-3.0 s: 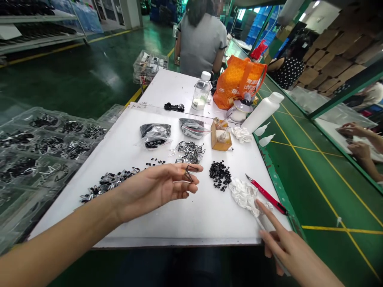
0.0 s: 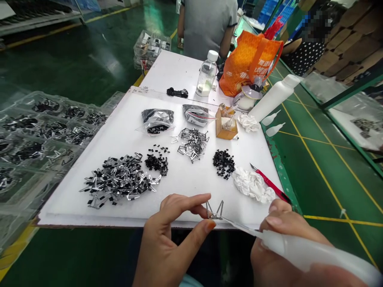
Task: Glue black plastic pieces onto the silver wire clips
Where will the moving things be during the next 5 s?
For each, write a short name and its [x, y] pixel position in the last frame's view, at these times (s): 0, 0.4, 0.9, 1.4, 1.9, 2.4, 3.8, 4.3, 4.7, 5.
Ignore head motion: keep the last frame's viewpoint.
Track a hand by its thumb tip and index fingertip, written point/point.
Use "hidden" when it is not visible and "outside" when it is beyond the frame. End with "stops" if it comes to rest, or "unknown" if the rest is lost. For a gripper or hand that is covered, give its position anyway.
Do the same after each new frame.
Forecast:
small glue bottle with long nozzle: [311, 257] [306, 255] [305, 255] [304, 255] [303, 256] [302, 256] [313, 252] stops
right hand: [317, 256]/[259, 225] [336, 265]/[267, 226] [335, 266]/[270, 231] [329, 261]/[269, 230] outside/[262, 232] [329, 274]/[258, 227] [361, 283]/[281, 230] [346, 276]/[275, 231] [344, 276]/[273, 230] [362, 281]/[282, 230]

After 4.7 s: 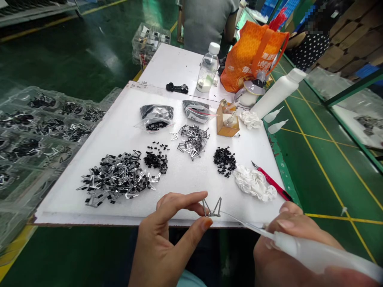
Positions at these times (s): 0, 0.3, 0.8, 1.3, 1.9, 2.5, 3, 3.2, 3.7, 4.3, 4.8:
small glue bottle with long nozzle: [320, 257] [321, 258] [224, 172] [175, 167] [230, 205] [241, 219] [245, 221] [243, 222] [235, 225] [235, 223] [235, 220]
silver W-shaped wire clip: [212, 209] [213, 210] [207, 221] [198, 232] [183, 206] [196, 210] [200, 211] [203, 213] [208, 214] stops
small black plastic piece: hidden hidden hidden hidden hidden hidden [229, 210] [223, 214] [208, 217] stops
left hand: [205, 213]/[208, 198] [208, 212]/[210, 197] [203, 223]/[204, 206] [192, 232]/[199, 212] [177, 204]/[178, 189] [190, 208]/[187, 198] [194, 212]/[197, 206] [196, 215]/[199, 211] [195, 219]/[204, 218] stops
right hand: [354, 282]/[277, 232] outside/[286, 232] [214, 174]/[213, 169] [168, 170]/[168, 172] [223, 186]/[219, 186] [233, 198]/[231, 199] [227, 208]/[232, 209] [222, 211]/[224, 214] [207, 216]/[208, 218] [208, 215]/[210, 217] [208, 211]/[214, 213]

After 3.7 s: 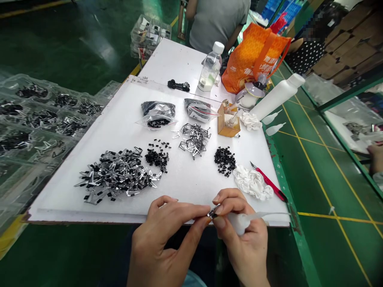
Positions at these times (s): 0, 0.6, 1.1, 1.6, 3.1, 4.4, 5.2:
small glue bottle with long nozzle: [241, 222] [240, 220] [241, 218] [241, 216] [249, 120] [269, 195] [234, 207]
silver W-shaped wire clip: [213, 212] [215, 211] [215, 211] [215, 211] [197, 212] [199, 211] [204, 215]
small black plastic piece: [214, 214] [215, 213] [215, 212] [215, 212] [197, 213] [201, 212] [202, 218]
thin metal needle tool: hidden hidden hidden [232, 118] [232, 113] [222, 198] [233, 117]
left hand: [200, 217]/[210, 216] [199, 216]/[211, 216] [199, 216]/[212, 217] [196, 215]/[211, 217] [182, 211]/[196, 216] [186, 209]/[199, 215] [183, 213]/[198, 217]
right hand: [213, 214]/[214, 216] [213, 213]/[215, 215] [213, 209]/[220, 211] [215, 210]/[223, 206] [234, 112]/[233, 115] [274, 166]/[260, 178] [214, 204]/[204, 201]

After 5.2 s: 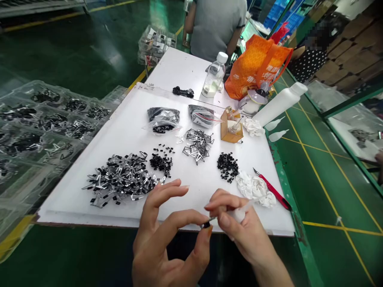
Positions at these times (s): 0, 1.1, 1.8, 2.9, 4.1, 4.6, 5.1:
small glue bottle with long nozzle: [238, 215] [242, 186] [246, 183] [243, 215] [240, 225] [244, 229] [246, 228]
silver W-shaped wire clip: [208, 222] [210, 218] [212, 220] [197, 199] [210, 213] [215, 220] [220, 218]
small black plastic piece: [206, 225] [201, 211] [203, 213] [188, 199] [201, 214] [207, 225] hidden
small black plastic piece: hidden hidden hidden [237, 206] [224, 216] [221, 221] [223, 218]
left hand: [188, 219]/[203, 224] [211, 215]/[211, 200] [206, 213]/[211, 203] [198, 200]/[190, 186] [201, 218]/[208, 198] [202, 226]/[217, 210] [201, 226]/[221, 215]
right hand: [218, 212]/[208, 208] [231, 181]/[230, 181] [235, 177]/[234, 180] [238, 206]/[233, 203] [222, 216]/[225, 213] [218, 225]/[224, 223] [217, 222]/[224, 221]

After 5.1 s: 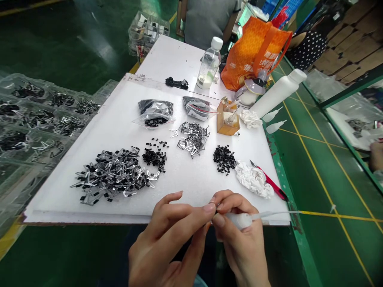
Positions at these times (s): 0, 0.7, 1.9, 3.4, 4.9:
small glue bottle with long nozzle: [240, 221] [237, 224] [235, 206] [252, 116] [287, 167]
silver W-shaped wire clip: [214, 212] [209, 213] [203, 203] [200, 221] [194, 211]
small black plastic piece: hidden hidden [197, 204] [195, 226] [189, 216]
small black plastic piece: [217, 211] [213, 212] [207, 206] [202, 222] [197, 212]
left hand: [194, 221]/[213, 209] [194, 220]/[209, 204] [199, 214]/[200, 192] [192, 219]/[199, 227] [189, 209]/[194, 217]
right hand: [211, 216]/[218, 215] [210, 215]/[222, 194] [213, 196]/[209, 204] [233, 111]/[233, 113] [305, 142]/[289, 144]

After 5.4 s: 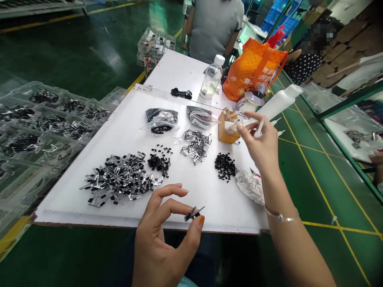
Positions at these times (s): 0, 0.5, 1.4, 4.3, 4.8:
small glue bottle with long nozzle: [259, 132] [245, 222] [246, 223] [261, 234] [252, 235]
silver W-shaped wire clip: [194, 214] [215, 222] [223, 222] hidden hidden
small black plastic piece: [188, 217] [210, 225] [219, 227] hidden hidden
small black plastic piece: [197, 214] [217, 224] [224, 224] hidden hidden
left hand: [187, 209]/[189, 220] [205, 220]/[209, 226] [208, 222]/[217, 225] [179, 215]/[167, 200] [193, 222]/[198, 229]
right hand: [236, 125]/[242, 117] [223, 215]/[219, 220] [229, 215]/[225, 219] [252, 212]/[240, 204] [224, 224]/[218, 216]

